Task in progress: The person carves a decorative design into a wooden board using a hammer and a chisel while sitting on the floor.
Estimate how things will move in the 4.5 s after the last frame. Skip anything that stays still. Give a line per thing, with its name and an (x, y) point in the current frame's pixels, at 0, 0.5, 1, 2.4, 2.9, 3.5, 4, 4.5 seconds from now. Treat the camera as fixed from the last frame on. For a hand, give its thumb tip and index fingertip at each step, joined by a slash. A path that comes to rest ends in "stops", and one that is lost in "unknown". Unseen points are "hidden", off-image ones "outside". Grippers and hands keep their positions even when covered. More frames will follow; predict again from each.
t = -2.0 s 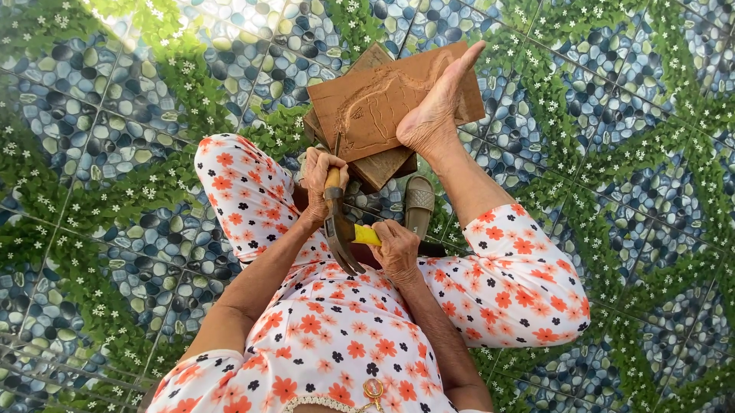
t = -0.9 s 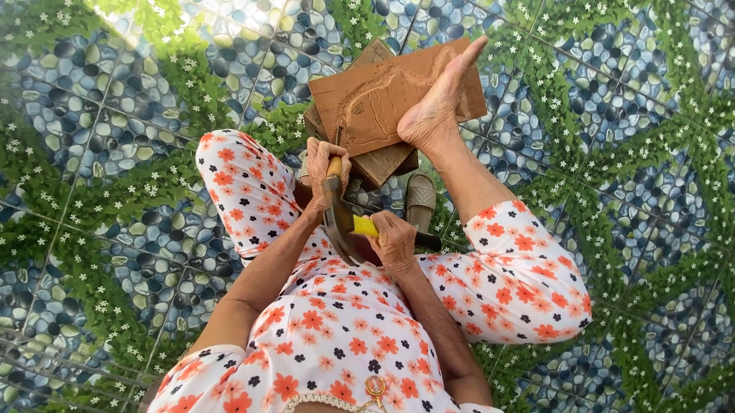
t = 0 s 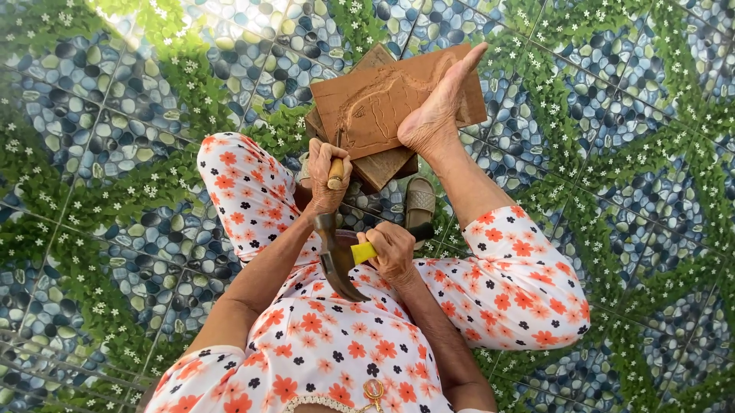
claw hammer with yellow and black handle: (363, 252) (361, 231) (364, 236) (359, 234) (361, 232) (366, 244) (361, 230) (356, 248)

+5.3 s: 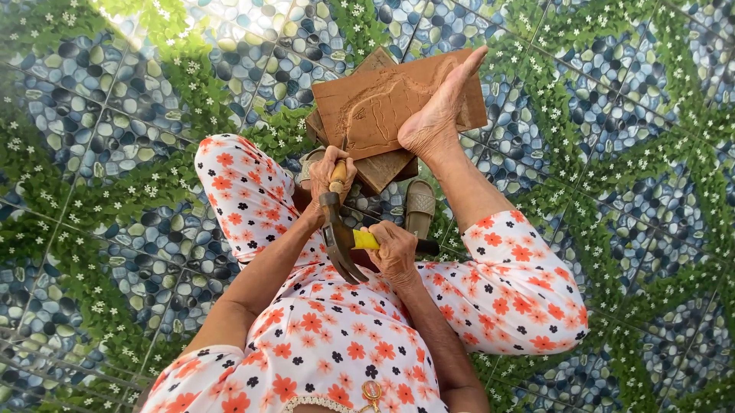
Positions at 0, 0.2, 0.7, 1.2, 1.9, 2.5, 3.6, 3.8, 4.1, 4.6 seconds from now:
left hand: (350, 159)/(346, 157) (344, 157)/(338, 162) (349, 159)/(349, 156) (350, 157)/(350, 154) (346, 160)/(345, 159) (349, 160)/(348, 160) (348, 156)/(346, 155) (349, 158)/(351, 158) (351, 157)/(352, 156) (344, 168)/(349, 181)

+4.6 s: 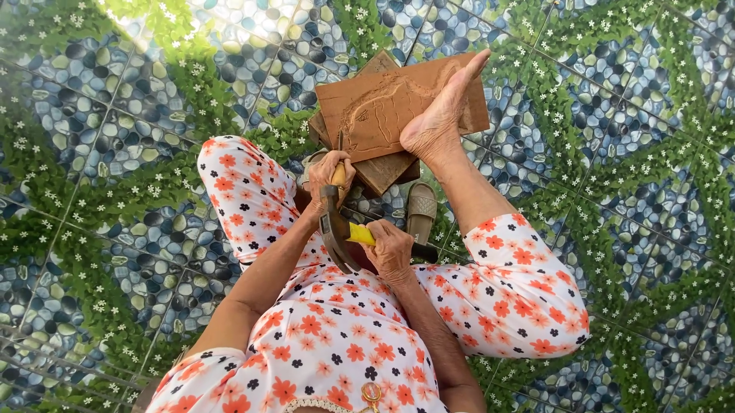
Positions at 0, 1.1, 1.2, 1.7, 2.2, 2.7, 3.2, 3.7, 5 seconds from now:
claw hammer with yellow and black handle: (361, 234) (365, 227) (362, 226) (368, 237) (361, 226) (362, 234) (365, 222) (363, 216) (369, 235)
chisel with wooden handle: (340, 169) (342, 162) (343, 162) (340, 165) (342, 162) (343, 162) (344, 153) (346, 163) (336, 162)
left hand: (346, 166)/(350, 178) (348, 155)/(347, 151) (349, 153)/(350, 149) (349, 160)/(348, 155) (346, 147)/(353, 155) (359, 146)/(348, 155) (350, 147)/(349, 144) (354, 145)/(345, 154) (348, 153)/(346, 155)
right hand: (359, 231)/(366, 231) (364, 222)/(372, 230) (361, 226)/(370, 228) (364, 224)/(368, 229) (359, 225)/(368, 228) (360, 224)/(366, 229) (363, 213)/(372, 225) (364, 217)/(372, 218) (363, 224)/(369, 233)

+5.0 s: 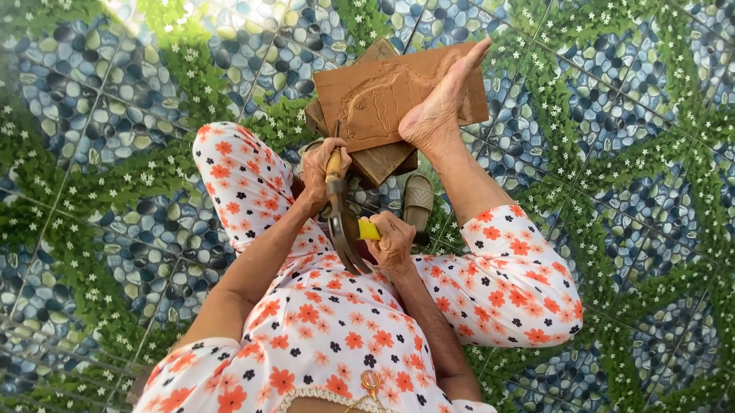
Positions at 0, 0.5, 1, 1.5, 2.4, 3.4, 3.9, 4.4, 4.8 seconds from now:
claw hammer with yellow and black handle: (369, 229) (397, 214) (417, 191) (397, 179) (388, 171) (384, 152) (383, 156) (390, 154) (382, 165)
chisel with wooden handle: (335, 156) (326, 137) (320, 118) (328, 117) (336, 112) (339, 111) stops
left hand: (347, 146)/(346, 148) (342, 132)/(342, 131) (336, 125)/(340, 117) (342, 125)/(343, 119) (358, 123)/(351, 117) (360, 117)/(353, 115) (348, 120)/(337, 116) (344, 122)/(336, 121) (353, 120)/(348, 117)
right hand: (363, 218)/(368, 227) (380, 203)/(382, 204) (400, 195)/(401, 187) (386, 180)/(393, 162) (376, 173)/(381, 155) (374, 159)/(381, 163) (376, 159)/(381, 144) (379, 162)/(383, 152) (369, 168)/(372, 158)

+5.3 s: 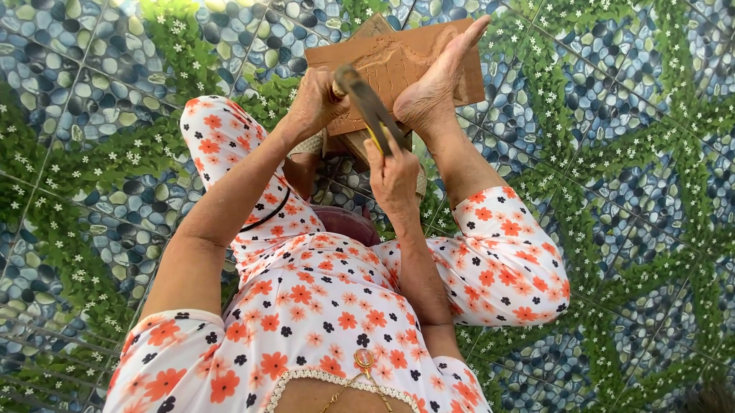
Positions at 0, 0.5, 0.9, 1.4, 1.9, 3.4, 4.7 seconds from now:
claw hammer with yellow and black handle: (378, 138) (380, 136) (371, 142) (389, 170) (349, 191) (346, 196) (346, 205)
chisel with wooden handle: (338, 89) (336, 87) (331, 93) (320, 114) (320, 119) (326, 130) (331, 133)
left hand: (342, 100)/(341, 99) (342, 97)/(339, 99) (351, 100)/(337, 99) (333, 110)/(335, 108) (331, 107)/(334, 108) (334, 117)/(330, 117) (353, 116)/(331, 127)
right hand: (368, 143)/(371, 129) (369, 140)/(375, 131) (361, 144)/(367, 131) (371, 163)/(373, 154) (346, 198)/(346, 179) (350, 202)/(347, 188) (349, 211)/(346, 193)

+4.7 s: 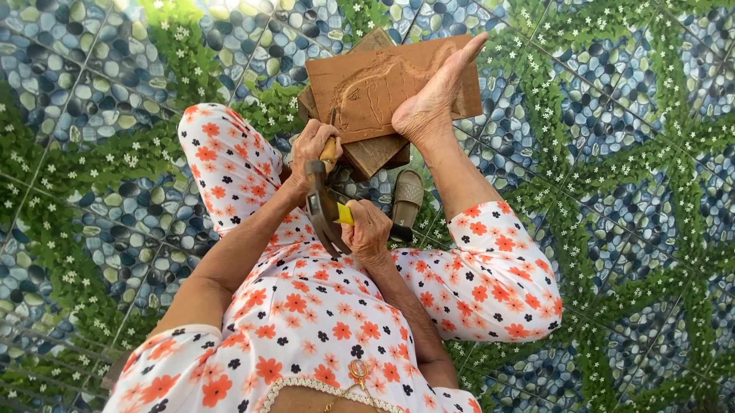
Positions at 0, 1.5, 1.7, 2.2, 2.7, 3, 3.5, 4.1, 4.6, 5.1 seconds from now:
claw hammer with yellow and black handle: (345, 215) (343, 215) (343, 206) (370, 199) (365, 202) (356, 200) (425, 196) (431, 197) (431, 202) (422, 194)
chisel with wooden handle: (331, 143) (331, 139) (332, 139) (330, 141) (332, 132) (333, 131) (312, 109) (333, 108) (293, 81) (303, 41)
left hand: (354, 127)/(331, 137) (347, 137)/(334, 138) (345, 133)/(328, 142) (344, 140)/(339, 129) (342, 127)/(338, 125) (342, 122)/(338, 123) (324, 93)/(316, 93) (349, 111)/(337, 112) (333, 81)/(305, 83) (329, 50)/(313, 57)
right hand: (347, 221)/(345, 203) (345, 220)/(343, 202) (345, 208)/(346, 198) (366, 196)/(367, 184) (356, 200)/(358, 192) (350, 202)/(352, 190) (410, 196)/(408, 194) (415, 197)/(414, 194) (415, 200)/(414, 201) (406, 195)/(405, 193)

